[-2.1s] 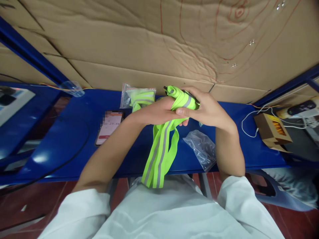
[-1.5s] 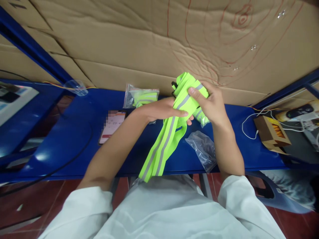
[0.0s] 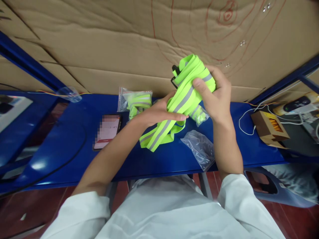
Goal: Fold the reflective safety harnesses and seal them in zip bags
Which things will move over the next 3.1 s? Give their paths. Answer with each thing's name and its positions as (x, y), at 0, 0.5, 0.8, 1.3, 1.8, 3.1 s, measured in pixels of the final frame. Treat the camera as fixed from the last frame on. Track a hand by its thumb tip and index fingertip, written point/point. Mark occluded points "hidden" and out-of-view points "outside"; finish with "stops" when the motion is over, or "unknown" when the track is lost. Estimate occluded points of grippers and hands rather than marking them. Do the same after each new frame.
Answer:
neon yellow reflective harness: (187, 92) (176, 105) (174, 105) (178, 98) (181, 93) (176, 107)
left hand: (188, 120)/(188, 100) (186, 124)/(183, 120) (187, 119)/(183, 113) (185, 115)/(181, 110) (191, 118)/(191, 111) (180, 120)/(178, 117)
right hand: (193, 80)/(191, 70) (185, 83)/(176, 86) (181, 98)/(173, 91) (174, 94)/(179, 82) (176, 95)/(178, 73) unknown

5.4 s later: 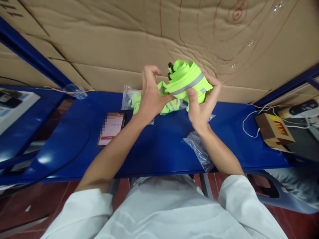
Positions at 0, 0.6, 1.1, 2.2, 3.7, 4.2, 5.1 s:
neon yellow reflective harness: (186, 82) (192, 79) (187, 85) (165, 127) (177, 161) stops
clear plastic zip bag: (199, 150) (199, 150) (199, 150) (204, 144) (191, 137) (193, 140) (190, 134)
left hand: (184, 98)/(170, 80) (192, 93)/(182, 76) (190, 90)/(188, 86) (163, 130)/(167, 125) (182, 168)/(176, 156) (178, 164)/(177, 146) (180, 166)/(174, 154)
right hand: (189, 88)/(201, 77) (205, 83)/(205, 78) (201, 96)/(195, 89) (209, 164)/(201, 158) (194, 158)/(190, 156) (187, 164)/(185, 161) (191, 162)/(190, 160)

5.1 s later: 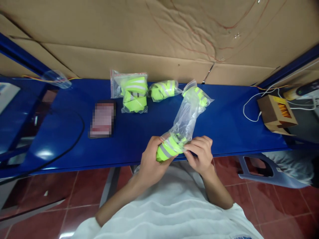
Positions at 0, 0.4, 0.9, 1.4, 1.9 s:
neon yellow reflective harness: (169, 147) (166, 142) (163, 140) (166, 144) (164, 140)
clear plastic zip bag: (185, 120) (183, 124) (181, 122) (184, 124) (177, 120)
left hand: (175, 153)/(168, 142) (168, 147)/(165, 136) (162, 142)/(160, 130) (164, 141)/(165, 131) (163, 139)/(155, 129)
right hand: (185, 148)/(184, 147) (182, 148)/(181, 146) (182, 143)/(186, 136) (182, 144)/(181, 144) (186, 143)/(185, 143)

